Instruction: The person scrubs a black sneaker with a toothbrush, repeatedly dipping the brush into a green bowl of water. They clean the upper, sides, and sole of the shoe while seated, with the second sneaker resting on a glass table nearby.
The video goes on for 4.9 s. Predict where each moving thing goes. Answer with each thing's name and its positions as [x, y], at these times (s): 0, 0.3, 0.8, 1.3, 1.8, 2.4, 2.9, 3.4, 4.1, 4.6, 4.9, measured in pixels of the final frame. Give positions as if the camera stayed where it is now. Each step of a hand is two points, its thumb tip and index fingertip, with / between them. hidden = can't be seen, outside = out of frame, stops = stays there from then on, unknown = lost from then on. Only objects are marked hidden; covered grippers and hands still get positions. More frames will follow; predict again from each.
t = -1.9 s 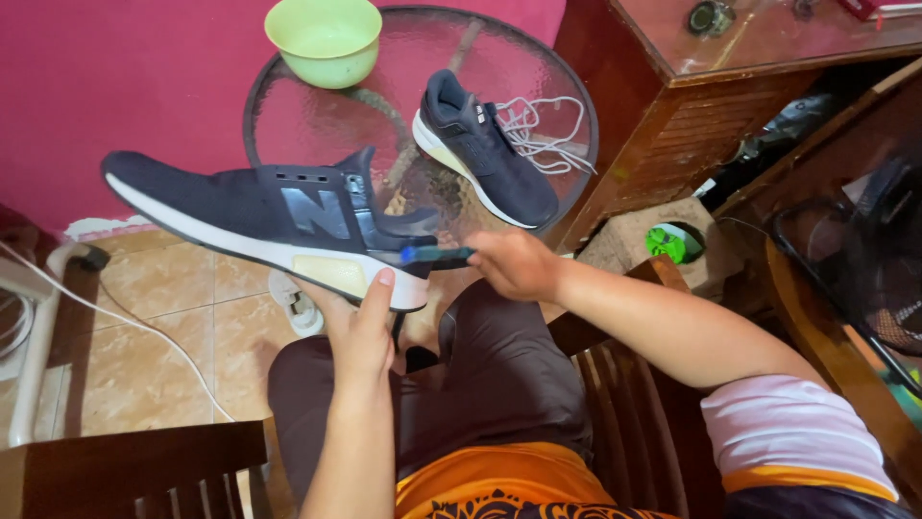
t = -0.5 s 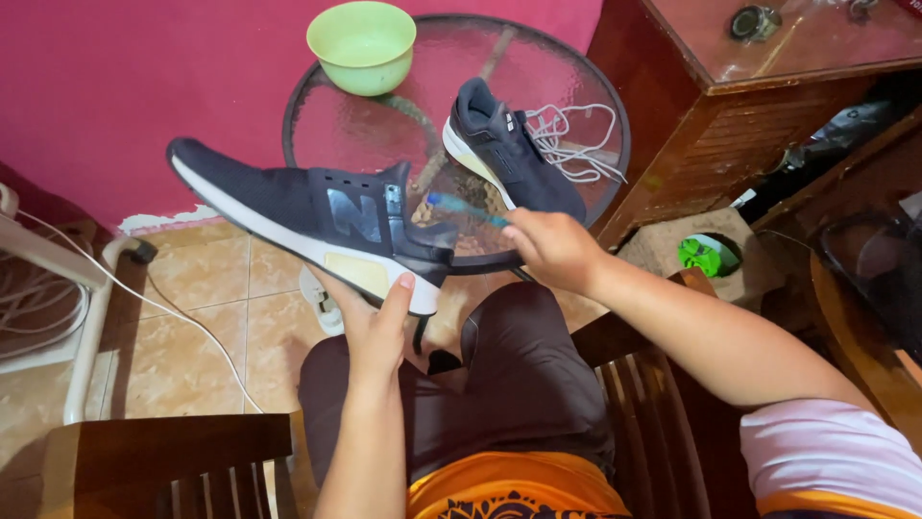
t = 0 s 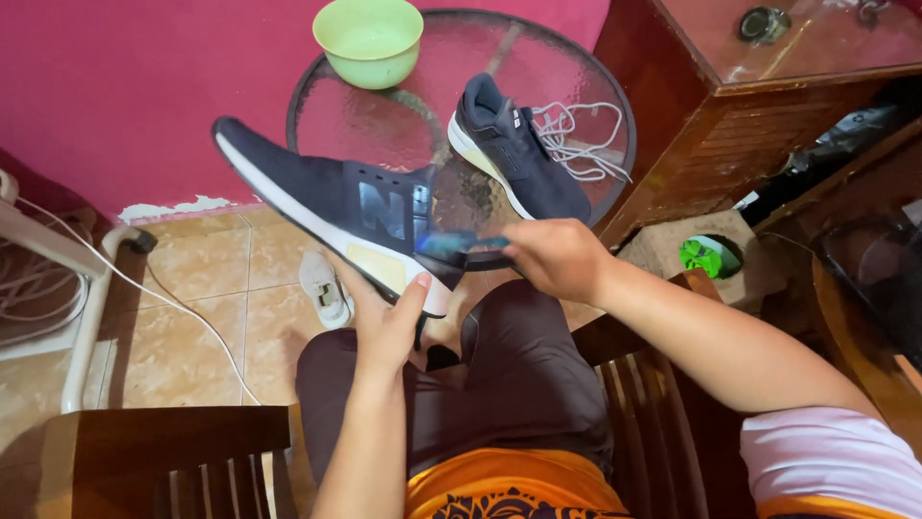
black sneaker with white sole: [346, 213] [381, 216] [414, 220] [371, 220] [325, 228] [312, 232] [313, 236] [319, 231] [324, 227] [320, 222] [310, 225]
blue toothbrush: [473, 242] [471, 237] [489, 180] [473, 251] [481, 223] [471, 238] [497, 197] [475, 233] [480, 225] [486, 207] [485, 205]
left hand: [427, 280]/[327, 242] [451, 283]/[349, 235] [462, 290]/[372, 231] [442, 280]/[358, 244] [429, 282]/[335, 256] [419, 276]/[320, 263] [420, 278]/[320, 270] [428, 274]/[320, 259] [426, 265]/[320, 251] [415, 270]/[314, 257] [405, 263]/[303, 253]
right hand: [504, 249]/[497, 234] [510, 247]/[500, 234] [532, 208]/[529, 198] [511, 252]/[510, 247] [515, 234]/[515, 232] [508, 247]/[497, 239] [529, 212]/[523, 208] [512, 241]/[504, 230] [505, 238]/[500, 229] [517, 226]/[509, 218] [517, 223]/[510, 213]

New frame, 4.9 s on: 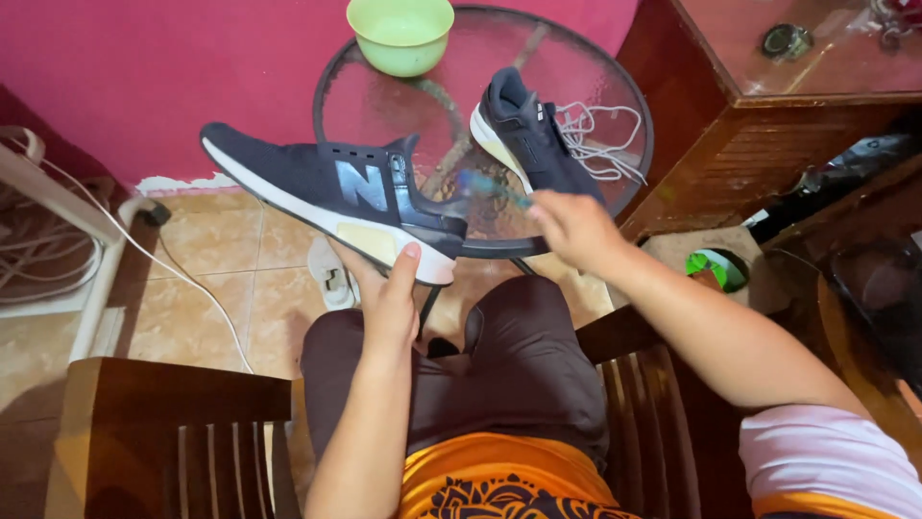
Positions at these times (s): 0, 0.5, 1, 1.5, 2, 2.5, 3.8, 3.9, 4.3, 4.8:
black sneaker with white sole: [337, 195] [327, 201] [329, 204] [316, 211] [302, 223] [324, 210] [334, 204] [327, 214] [329, 214] [311, 204]
blue toothbrush: [504, 193] [500, 203] [468, 239] [492, 220] [501, 200] [483, 228] [504, 191] [516, 175] [493, 206] [489, 218]
left hand: [427, 239]/[327, 223] [418, 241]/[319, 230] [428, 241]/[321, 237] [421, 256]/[315, 255] [410, 261]/[305, 268] [427, 256]/[316, 248] [425, 261]/[318, 243] [420, 257]/[315, 243] [420, 256]/[326, 248] [410, 255]/[305, 246]
right hand: [534, 213]/[528, 202] [530, 226]/[519, 209] [504, 247]/[499, 233] [523, 232]/[519, 221] [533, 223]/[525, 209] [515, 240]/[507, 222] [533, 216]/[526, 208] [543, 207]/[533, 203] [521, 229]/[510, 223] [518, 236]/[511, 227]

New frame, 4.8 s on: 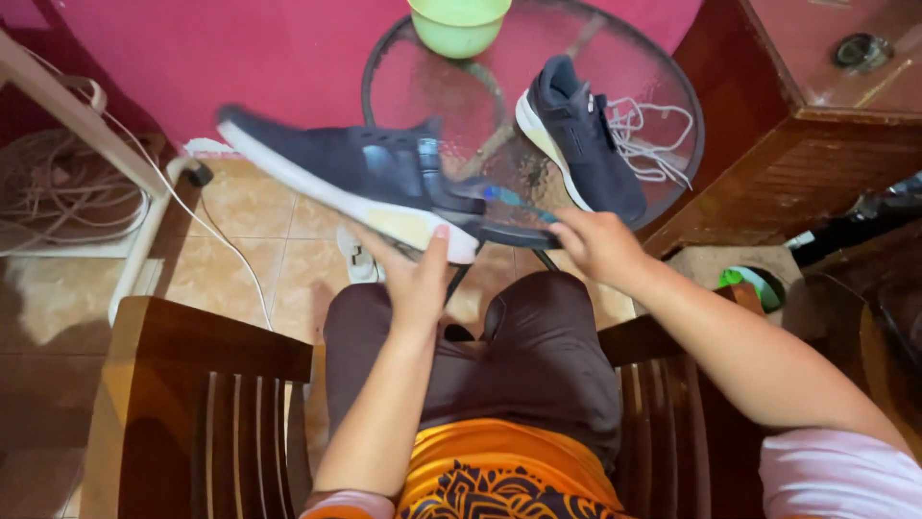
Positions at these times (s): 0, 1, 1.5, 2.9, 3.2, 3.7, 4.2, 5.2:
black sneaker with white sole: [357, 176] [364, 187] [375, 182] [454, 201] [445, 202] [456, 198] [454, 200] [406, 209]
blue toothbrush: [527, 208] [501, 230] [526, 229] [525, 257] [546, 236] [548, 211] [509, 247] outside
left hand: [446, 235]/[347, 216] [460, 239]/[354, 221] [456, 241]/[349, 218] [411, 225]/[456, 211] [409, 223]/[454, 209] [446, 249]/[450, 214] [439, 249]/[421, 211] [377, 252]/[399, 228]
right hand: [554, 228]/[548, 219] [536, 245]/[527, 229] [554, 236]/[554, 228] [550, 257]/[541, 241] [568, 244]/[556, 229] [577, 224]/[571, 212] [558, 252]/[548, 239] outside

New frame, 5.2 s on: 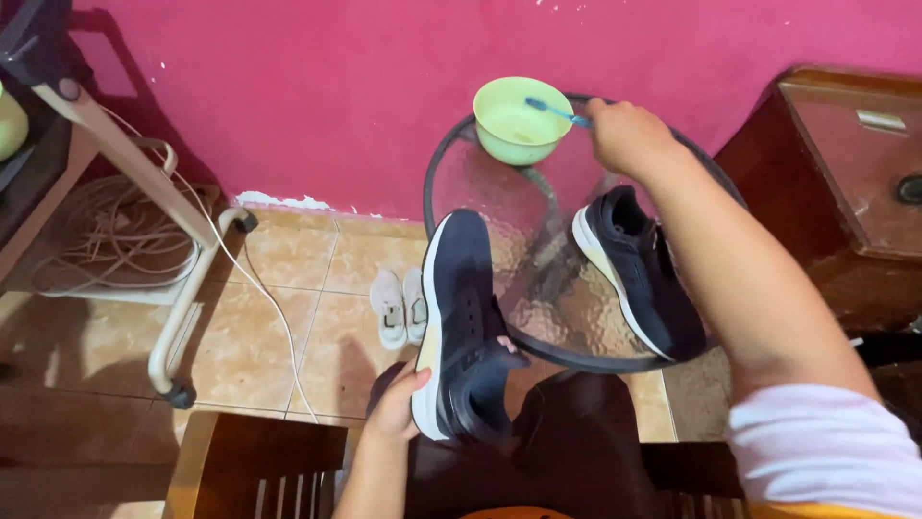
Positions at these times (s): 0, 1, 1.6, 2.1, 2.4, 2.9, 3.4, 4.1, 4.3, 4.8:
black sneaker with white sole: [461, 326] [493, 293] [490, 314] [488, 313] [495, 301] [516, 290] [507, 260] [504, 259] [503, 264] [476, 265]
blue toothbrush: [563, 114] [560, 194] [533, 288] [534, 296] [580, 260] [593, 263] [596, 275] [590, 288] [593, 278] [560, 304]
left hand: [431, 372]/[451, 341] [454, 315]/[487, 312] [464, 332]/[470, 309] [468, 337]/[464, 308] [479, 328]/[467, 296] [494, 320]/[478, 280] [494, 299]/[472, 257] [503, 290]/[465, 254] [509, 301]/[465, 264] [486, 298]/[441, 265]
right hand: [604, 129]/[596, 121] [598, 220]/[589, 208] [589, 302]/[577, 300] [579, 318]/[573, 319] [619, 285]/[607, 273] [628, 293]/[620, 279] [626, 299]/[622, 298] [625, 316]/[617, 300] [632, 303]/[621, 292] [603, 330]/[593, 313]

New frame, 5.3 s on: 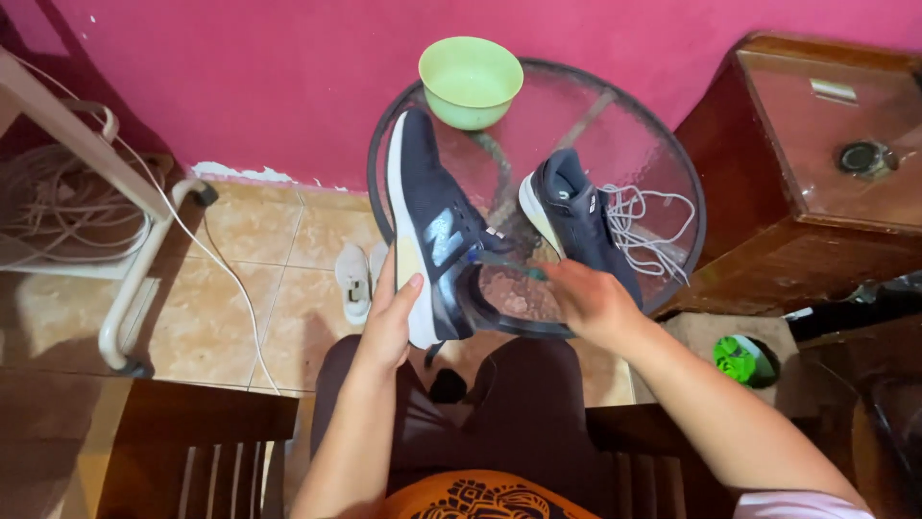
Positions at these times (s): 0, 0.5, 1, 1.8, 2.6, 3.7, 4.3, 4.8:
black sneaker with white sole: [434, 231] [450, 244] [464, 262] [478, 332] [462, 367] [431, 375] [423, 380] [419, 381]
blue toothbrush: [513, 267] [544, 245] [549, 225] [526, 351] [526, 333] [490, 368] [492, 363] [509, 337]
left hand: [423, 273]/[397, 235] [422, 294]/[412, 249] [426, 311]/[428, 266] [432, 357]/[463, 332] [414, 387]/[446, 367] [408, 382]/[446, 372] [407, 386]/[447, 383] [402, 384]/[444, 387]
right hand: [546, 282]/[535, 271] [575, 278]/[568, 258] [581, 255]/[566, 242] [565, 373]/[552, 351] [562, 362]/[554, 342] [523, 401]/[508, 375] [524, 393]/[510, 368] [536, 362]/[530, 340]

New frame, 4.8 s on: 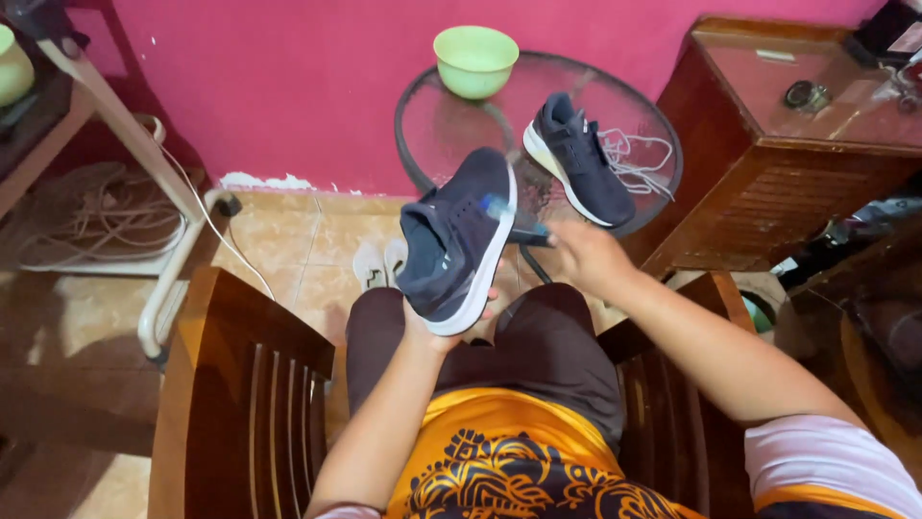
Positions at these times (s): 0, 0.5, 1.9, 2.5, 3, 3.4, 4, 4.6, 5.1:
black sneaker with white sole: [458, 239] [457, 229] [475, 226] [479, 226] [475, 224] [466, 226] [475, 225] [461, 221] [451, 213]
blue toothbrush: [526, 223] [492, 276] [529, 215] [546, 200] [516, 231] [509, 234] [505, 230] [495, 251] [506, 228]
left hand: [445, 240]/[478, 246] [448, 242]/[481, 240] [445, 259]/[427, 244] [449, 271]/[424, 248] [441, 270]/[419, 251] [432, 265]/[412, 247] [437, 265]/[429, 253] [424, 264]/[416, 253] [418, 262]/[414, 250]
right hand: [550, 241]/[544, 224] [531, 273]/[518, 262] [556, 236]/[555, 233] [569, 222]/[579, 225] [552, 252]/[559, 244] [532, 252]/[537, 252] [530, 247]/[526, 238] [527, 263]/[530, 268] [532, 245]/[534, 251]

